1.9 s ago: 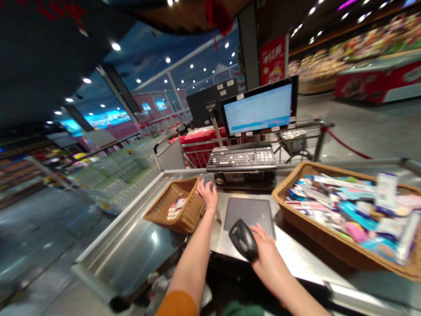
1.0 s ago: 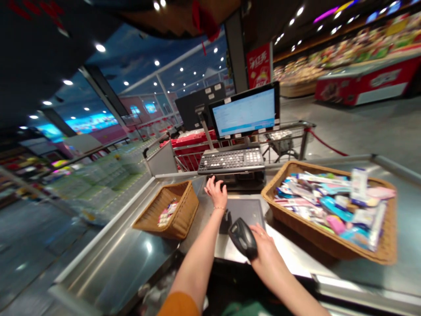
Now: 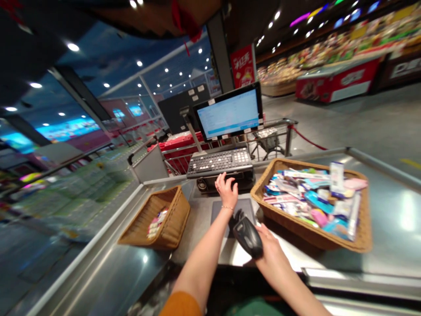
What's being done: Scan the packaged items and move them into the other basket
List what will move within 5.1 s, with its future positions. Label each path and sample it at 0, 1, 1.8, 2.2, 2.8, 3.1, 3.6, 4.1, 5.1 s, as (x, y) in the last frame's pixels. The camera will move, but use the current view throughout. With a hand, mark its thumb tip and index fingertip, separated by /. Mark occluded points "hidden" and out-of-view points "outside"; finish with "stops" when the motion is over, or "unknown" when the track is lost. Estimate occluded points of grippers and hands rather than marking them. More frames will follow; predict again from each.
black handheld barcode scanner: (249, 237) (264, 234) (268, 235) (270, 235) (269, 236) (267, 237) (265, 238) stops
small pink and white packet: hidden hidden hidden hidden hidden (278, 182) (274, 180) (260, 179) (243, 186)
left hand: (235, 183)/(235, 181) (259, 183)/(260, 179) (277, 202)/(275, 195) (281, 204)/(277, 199) (281, 203)/(273, 195) (283, 199)/(273, 193) (269, 191)/(267, 184) (256, 189)/(252, 184) (241, 196)/(238, 193)
right hand: (257, 251)/(245, 231) (270, 245)/(261, 227) (275, 247)/(267, 226) (273, 246)/(265, 228) (274, 249)/(264, 230) (276, 251)/(265, 230) (272, 251)/(262, 231) (272, 253)/(261, 231) (269, 255)/(258, 232)

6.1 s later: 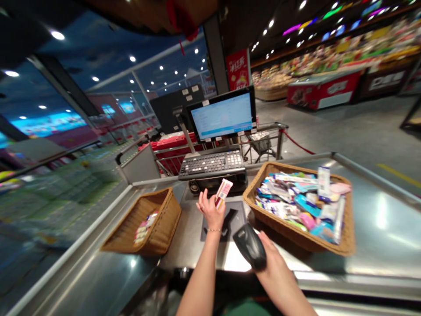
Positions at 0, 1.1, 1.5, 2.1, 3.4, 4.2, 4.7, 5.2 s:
black handheld barcode scanner: (250, 247) (245, 249) (244, 250) (242, 252) (236, 258) (233, 259) stops
small pink and white packet: (223, 191) (213, 193) (208, 194) (202, 195) (180, 199) (170, 202) (162, 205) (156, 208)
left hand: (221, 202)/(218, 197) (211, 202)/(208, 199) (207, 203)/(204, 199) (202, 203)/(198, 200) (181, 206)/(177, 205) (171, 209)/(166, 209) (165, 211)/(159, 211) (157, 215)/(152, 212)
right hand: (257, 258)/(250, 236) (249, 259)/(241, 239) (247, 261)/(239, 241) (245, 263)/(237, 243) (237, 267)/(230, 247) (235, 268)/(229, 248) stops

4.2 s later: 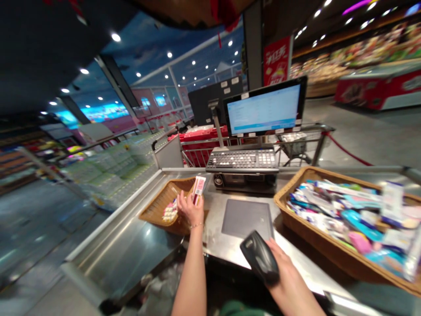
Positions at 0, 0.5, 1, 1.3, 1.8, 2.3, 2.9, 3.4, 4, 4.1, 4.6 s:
black handheld barcode scanner: (260, 257) (259, 257) (259, 258) (259, 258) (259, 257) (261, 258) (262, 257) (265, 257) (267, 257) (268, 257) (271, 255)
small pink and white packet: (198, 190) (191, 190) (186, 193) (181, 201) (175, 206) stops
left hand: (198, 196)/(194, 195) (192, 197)/(187, 196) (185, 198)/(181, 196) (185, 200)/(181, 194) (197, 197)/(193, 191) (207, 196)/(204, 190) (215, 196)/(213, 188) (226, 195)/(224, 187) (236, 196)/(236, 187) (238, 196)/(238, 187) (247, 195)/(248, 187)
right hand: (262, 267)/(255, 246) (264, 264)/(253, 247) (262, 267)/(253, 248) (261, 266)/(254, 246) (262, 267)/(255, 247) (263, 268)/(256, 248) (265, 267)/(257, 246) (268, 266)/(260, 245) (267, 265)/(260, 244) (268, 266)/(261, 244) (276, 266)/(266, 243)

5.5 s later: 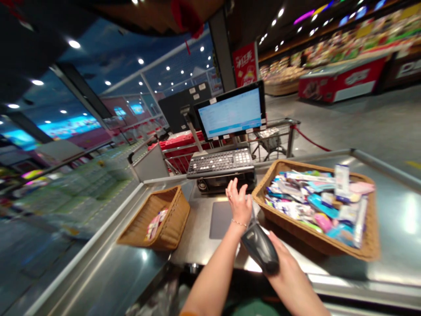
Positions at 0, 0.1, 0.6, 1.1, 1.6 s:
black handheld barcode scanner: (261, 248) (262, 247) (267, 247) (274, 246) (281, 246)
left hand: (246, 195)/(247, 186) (248, 196)/(250, 186) (261, 196)/(264, 186) (274, 198)/(277, 187) (287, 202)/(292, 192)
right hand: (265, 258)/(259, 236) (266, 257)/(259, 235) (272, 255)/(262, 234) (277, 256)/(267, 234) (284, 259)/(275, 234)

